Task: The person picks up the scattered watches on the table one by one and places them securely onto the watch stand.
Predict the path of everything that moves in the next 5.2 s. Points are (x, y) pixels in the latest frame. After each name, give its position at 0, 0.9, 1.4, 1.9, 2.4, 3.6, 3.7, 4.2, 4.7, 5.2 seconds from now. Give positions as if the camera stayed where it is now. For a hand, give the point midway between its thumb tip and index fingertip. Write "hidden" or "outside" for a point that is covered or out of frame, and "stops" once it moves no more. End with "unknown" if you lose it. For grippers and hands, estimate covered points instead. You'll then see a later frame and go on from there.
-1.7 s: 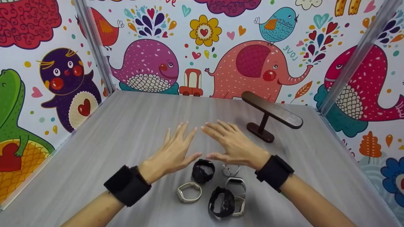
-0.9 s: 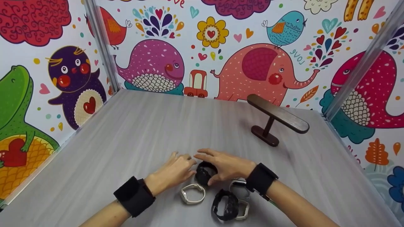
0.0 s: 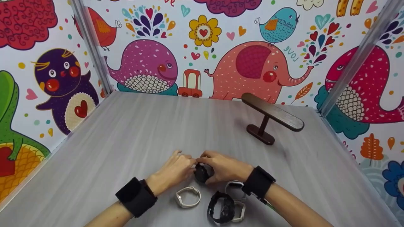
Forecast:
black round smartwatch: (203, 172) (282, 118) (316, 120) (305, 122) (298, 124) (289, 119) (288, 118) (280, 114) (275, 110) (274, 110)
left hand: (194, 169) (233, 112) (247, 101) (252, 103) (253, 111) (252, 114) stops
right hand: (201, 175) (280, 120) (316, 123) (305, 125) (297, 127) (287, 124) (286, 123) (278, 118) (274, 115) (274, 115)

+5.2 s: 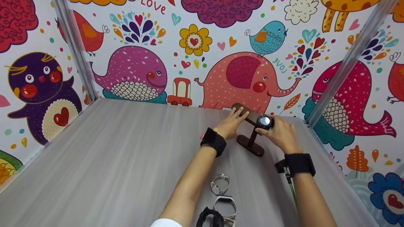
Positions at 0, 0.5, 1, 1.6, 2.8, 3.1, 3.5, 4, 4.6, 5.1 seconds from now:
small white-dial watch with thin strap: (220, 185) (220, 185) (220, 185) (220, 185) (226, 160) (236, 146) (236, 150) (234, 150) (236, 156) (241, 152)
left hand: (243, 125) (243, 125) (231, 131) (212, 178) (224, 161) (235, 153) (238, 152) (237, 153) (236, 155) (241, 154)
right hand: (264, 127) (265, 124) (252, 130) (224, 175) (225, 163) (233, 149) (233, 152) (236, 155) (236, 159) (241, 156)

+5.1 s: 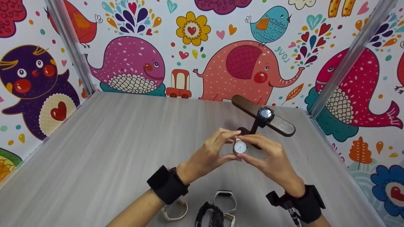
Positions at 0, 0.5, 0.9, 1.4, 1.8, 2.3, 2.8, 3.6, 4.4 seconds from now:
small white-dial watch with thin strap: (240, 147) (279, 124) (308, 122) (292, 126) (290, 128) (291, 129) (286, 127) (276, 120) (274, 121)
left hand: (240, 149) (238, 127) (233, 110) (245, 107) (247, 110) stops
right hand: (240, 151) (278, 127) (308, 125) (293, 129) (290, 131) (286, 133) (283, 130) (273, 124) (268, 125)

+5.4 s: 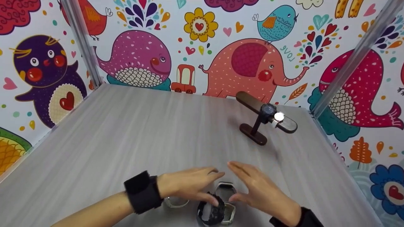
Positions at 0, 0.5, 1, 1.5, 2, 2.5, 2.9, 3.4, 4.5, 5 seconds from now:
cream analog watch: (229, 214) (229, 214) (228, 214) (231, 217) (228, 205) (231, 179) (232, 168) (240, 148) (239, 145) (237, 167)
chunky black sports watch: (211, 211) (211, 211) (214, 210) (217, 208) (215, 198) (214, 194) stops
left hand: (222, 190) (207, 210) (214, 212) (217, 203) (224, 202) (234, 181) (235, 172) (242, 153) (231, 149) (235, 163)
right hand: (229, 184) (229, 217) (228, 221) (233, 222) (233, 202) (233, 177) (238, 168) (239, 153) (245, 154) (242, 165)

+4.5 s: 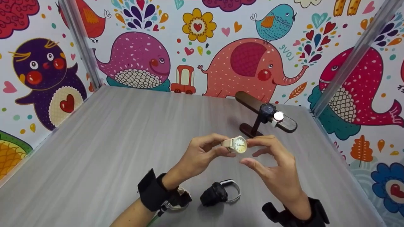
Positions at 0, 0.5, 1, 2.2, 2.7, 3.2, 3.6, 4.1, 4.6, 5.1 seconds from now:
cream analog watch: (239, 145) (236, 167) (237, 169) (287, 121) (300, 124) (297, 122) (294, 125) (291, 124) (287, 122) (288, 122)
left hand: (230, 150) (234, 163) (236, 163) (232, 117) (234, 101) (245, 98) (247, 102) stops
right hand: (244, 155) (241, 166) (235, 173) (284, 125) (299, 127) (295, 125) (293, 128) (288, 127) (285, 124) (285, 124)

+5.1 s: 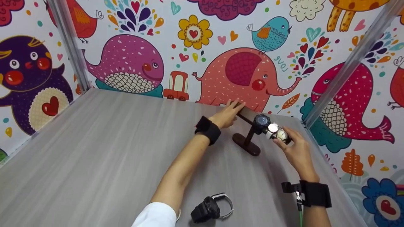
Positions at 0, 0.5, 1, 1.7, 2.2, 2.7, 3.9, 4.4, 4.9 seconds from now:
chunky black sports watch: (205, 210) (205, 210) (205, 210) (205, 210) (206, 208) (210, 194) (223, 164) stops
left hand: (240, 113) (240, 108) (222, 146) (204, 201) (206, 221) (211, 203) (224, 169) stops
right hand: (279, 136) (275, 132) (246, 150) (205, 193) (201, 219) (206, 198) (228, 169) (225, 171) (225, 171)

